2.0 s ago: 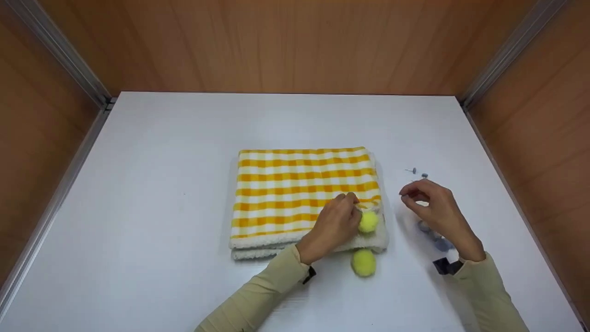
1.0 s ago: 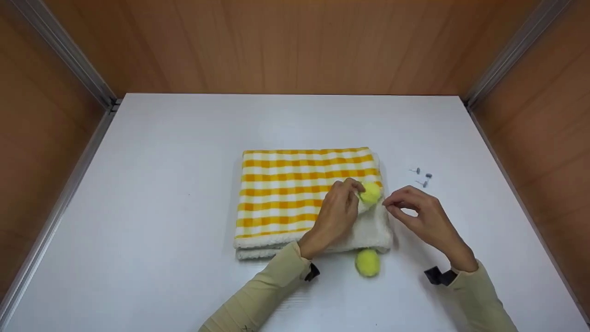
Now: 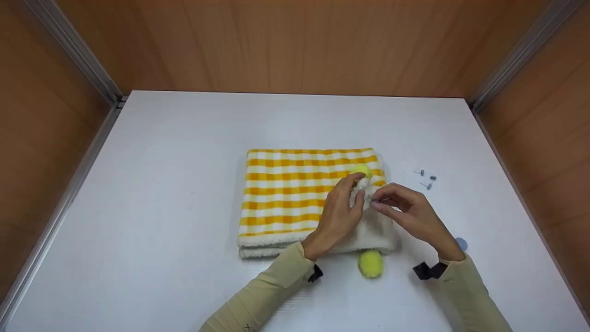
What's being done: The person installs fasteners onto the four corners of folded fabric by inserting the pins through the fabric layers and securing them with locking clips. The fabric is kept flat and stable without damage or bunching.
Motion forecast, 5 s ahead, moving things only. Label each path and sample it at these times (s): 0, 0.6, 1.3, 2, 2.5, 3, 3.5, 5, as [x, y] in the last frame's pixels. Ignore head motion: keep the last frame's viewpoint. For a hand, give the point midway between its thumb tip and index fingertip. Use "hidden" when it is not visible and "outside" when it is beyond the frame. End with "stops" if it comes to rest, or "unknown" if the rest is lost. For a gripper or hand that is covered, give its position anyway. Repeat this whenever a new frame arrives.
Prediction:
round blue locking clip: hidden hidden hidden hidden hidden [433, 228] [429, 226] [378, 199]
left hand: [361, 183] [365, 188] [381, 209] [383, 221] [381, 217] stops
right hand: [372, 205] [373, 200] [384, 206] [384, 223] [392, 226] [432, 226] [422, 225] [375, 199]

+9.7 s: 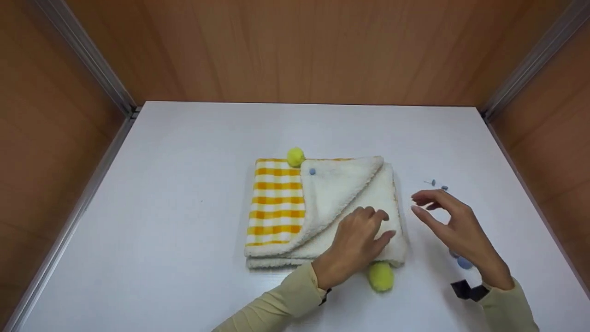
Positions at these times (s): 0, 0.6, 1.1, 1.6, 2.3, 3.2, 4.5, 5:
small blue-headed pin: hidden [440, 197] [440, 197] [437, 202] [433, 204] [394, 231] hidden hidden
left hand: [385, 226] [385, 250] [389, 250] [387, 236] [379, 223] [374, 213] [386, 227] [392, 233]
right hand: [409, 206] [447, 217] [435, 200] [433, 204] [428, 207] [393, 235] [391, 228] [397, 234]

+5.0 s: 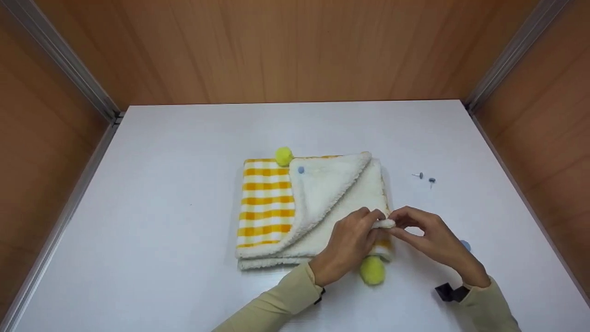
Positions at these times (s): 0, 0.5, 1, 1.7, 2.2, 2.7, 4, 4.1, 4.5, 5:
round blue locking clip: [445, 239] [445, 239] [444, 240] [440, 230] [415, 204] [394, 201] [375, 213] [375, 213] [376, 215] hidden
right hand: [386, 228] [422, 215] [440, 235] [431, 231] [407, 208] [391, 202] [374, 213] [375, 214] [375, 215] [381, 221]

